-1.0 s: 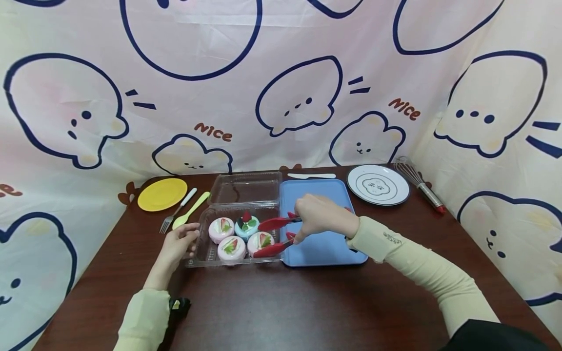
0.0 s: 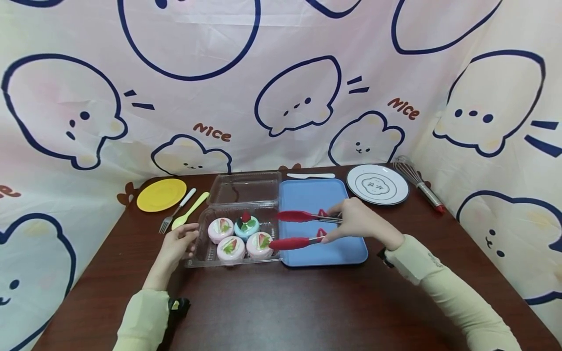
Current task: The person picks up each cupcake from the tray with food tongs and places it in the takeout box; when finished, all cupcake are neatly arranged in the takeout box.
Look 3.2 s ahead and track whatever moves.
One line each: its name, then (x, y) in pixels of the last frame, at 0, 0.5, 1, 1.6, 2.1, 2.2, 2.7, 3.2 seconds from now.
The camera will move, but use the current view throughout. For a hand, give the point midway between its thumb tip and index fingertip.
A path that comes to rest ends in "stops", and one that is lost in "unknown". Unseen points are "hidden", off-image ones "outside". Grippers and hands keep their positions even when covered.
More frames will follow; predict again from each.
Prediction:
red food tongs: (313, 228) (360, 221) (388, 220) (407, 225) (403, 227) stops
right hand: (318, 229) (366, 223) (393, 223) (416, 229) (411, 228) stops

